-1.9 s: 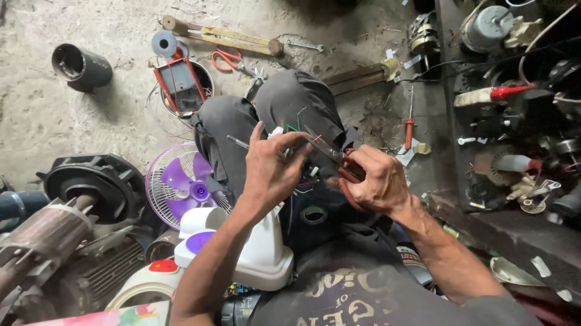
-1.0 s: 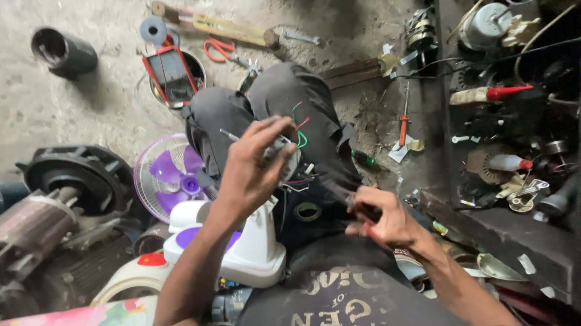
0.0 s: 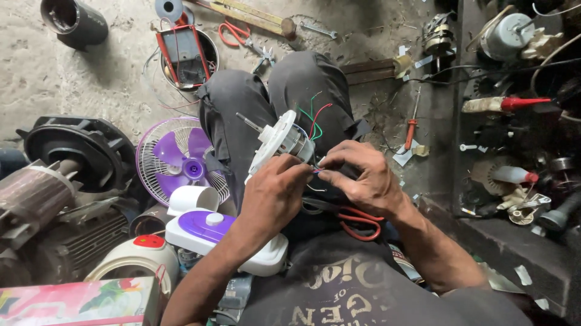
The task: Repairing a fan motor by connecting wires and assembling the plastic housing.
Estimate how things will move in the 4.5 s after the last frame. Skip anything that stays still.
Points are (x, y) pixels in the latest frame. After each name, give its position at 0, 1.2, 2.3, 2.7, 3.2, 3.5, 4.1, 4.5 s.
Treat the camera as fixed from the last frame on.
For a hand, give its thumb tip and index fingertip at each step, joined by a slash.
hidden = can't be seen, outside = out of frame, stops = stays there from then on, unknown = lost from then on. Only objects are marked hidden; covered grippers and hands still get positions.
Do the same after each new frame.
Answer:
white and purple fan body with motor and wires: (283, 145) (272, 151) stops
left hand: (306, 172)/(312, 175) (299, 165)/(305, 159) (304, 168)/(305, 167) stops
right hand: (320, 174)/(321, 167) (317, 167)/(315, 166) (320, 168)/(316, 170) (319, 159)/(317, 164) (317, 159)/(316, 161) (323, 153)/(312, 147) (321, 171)/(322, 174) (321, 163)/(310, 162)

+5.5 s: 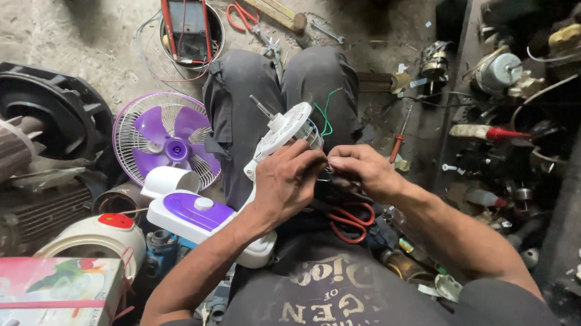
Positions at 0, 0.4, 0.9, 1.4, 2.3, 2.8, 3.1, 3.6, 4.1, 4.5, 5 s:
left hand: (323, 160)/(322, 163) (322, 159)/(322, 161) (325, 162)/(326, 159) (323, 159)/(324, 159) (318, 154)/(325, 156) (323, 154)/(325, 152) (325, 152)/(327, 151) (321, 155)/(324, 152) (321, 153)/(323, 151) (321, 155)/(326, 152) (316, 168)/(319, 139)
right hand: (335, 160)/(335, 174) (333, 158)/(332, 160) (336, 147)/(338, 166) (333, 153)/(331, 152) (332, 142)/(339, 165) (332, 153)/(334, 141) (330, 149)/(330, 151) (346, 135)/(337, 152) (329, 151)/(333, 144) (328, 149)/(328, 150) (351, 199)/(351, 194)

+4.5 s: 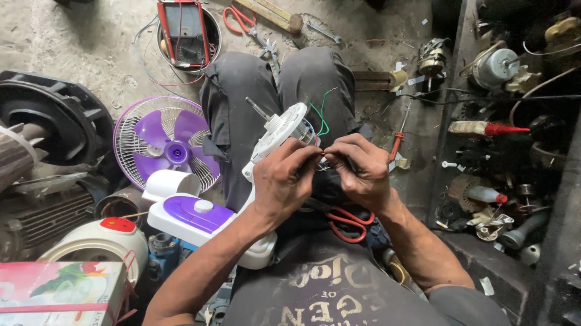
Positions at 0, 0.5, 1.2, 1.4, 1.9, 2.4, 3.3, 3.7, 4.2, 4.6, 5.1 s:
red-handled scissors: (337, 216) (342, 214) (367, 215) (387, 200) (366, 215) (403, 186) (368, 212) (361, 212) (373, 206) (349, 226) (378, 231)
roll of black electrical tape: hidden hidden hidden (332, 194) (338, 195) (350, 205) (345, 207) (338, 209) (333, 206) (324, 220) hidden
left hand: (317, 155)/(322, 152) (312, 169)/(314, 140) (310, 218)/(304, 220) (329, 217)/(329, 212) (341, 211)/(337, 199) (335, 219)/(345, 211) (343, 201)/(340, 199) (334, 197)/(331, 199) (334, 203)/(334, 201) (322, 193)/(321, 192) (334, 204)/(334, 204)
right hand: (325, 149)/(325, 151) (349, 199)/(349, 194) (347, 224)/(355, 213) (357, 214)/(362, 205) (343, 217)/(357, 215) (375, 201)/(377, 192) (345, 229)/(359, 220) (338, 229)/(350, 215) (336, 222)/(350, 208) (334, 232)/(347, 230) (374, 253)/(385, 227)

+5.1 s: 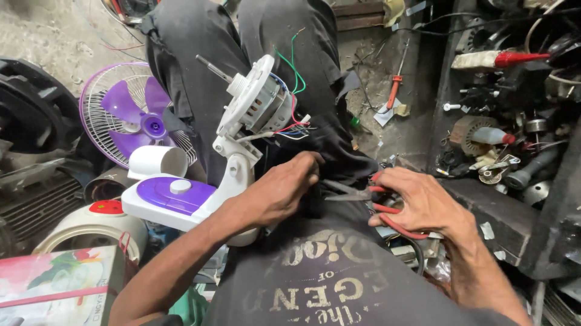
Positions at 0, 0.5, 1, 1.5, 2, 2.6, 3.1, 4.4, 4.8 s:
red-handled scissors: (370, 197) (355, 206) (330, 186) (324, 180) stops
short strip of black tape: hidden hidden (306, 174) (343, 129) (307, 109) (301, 114) (304, 117) (292, 111) (297, 115)
left hand: (316, 175)/(316, 173) (321, 182)/(320, 181) (296, 169)/(300, 166) (290, 135)/(292, 115) (299, 125)/(295, 120) (296, 124)/(291, 121) (298, 120)/(297, 118) (294, 118)/(289, 115) (296, 118)/(293, 115)
right hand: (367, 220)/(379, 190) (353, 230)/(366, 198) (334, 178)/(332, 173) (344, 136)/(342, 128) (316, 115)/(310, 107) (313, 125)/(305, 115) (319, 107)/(309, 103) (302, 110)/(294, 111) (303, 110)/(309, 108)

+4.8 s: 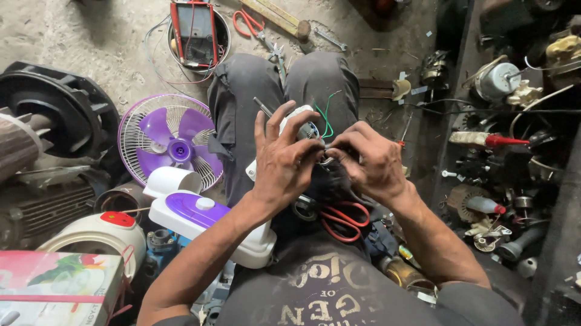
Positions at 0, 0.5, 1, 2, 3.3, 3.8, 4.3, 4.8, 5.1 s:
right hand: (331, 146)/(336, 145) (335, 144)/(322, 149) (329, 152)/(328, 149) (328, 146)/(330, 144) (330, 147)/(325, 148) (331, 155)/(344, 151) (330, 155)/(330, 147) (328, 150)/(329, 148) (331, 143)/(330, 153)

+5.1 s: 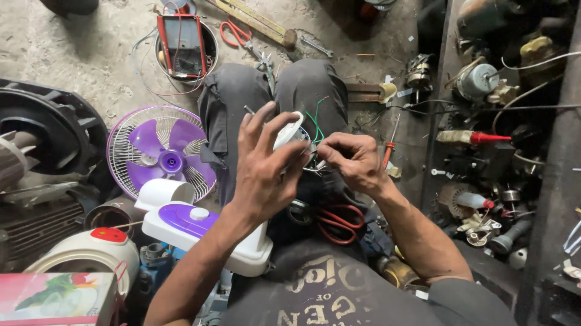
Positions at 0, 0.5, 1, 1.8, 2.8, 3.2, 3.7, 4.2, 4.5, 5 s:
white and purple fan body with motor and wires: (288, 145) (286, 142) (285, 142) (284, 143) (285, 146) (288, 143) (284, 143) (274, 145) stops
left hand: (309, 154)/(309, 144) (309, 171)/(307, 166) (309, 173)/(306, 166) (302, 170)/(305, 168) (325, 144)/(330, 136) (311, 155)/(308, 142) (308, 167)/(309, 165) (294, 158)/(298, 154) (297, 160)/(298, 153) (299, 164)/(303, 156)
right hand: (320, 147)/(319, 157) (319, 173)/(323, 140) (311, 171)/(313, 164) (309, 129)/(308, 132) (331, 146)/(333, 142) (345, 149)/(345, 147) (346, 142)/(341, 143) (302, 166)/(297, 161) (309, 167)/(302, 163) (314, 154)/(311, 152)

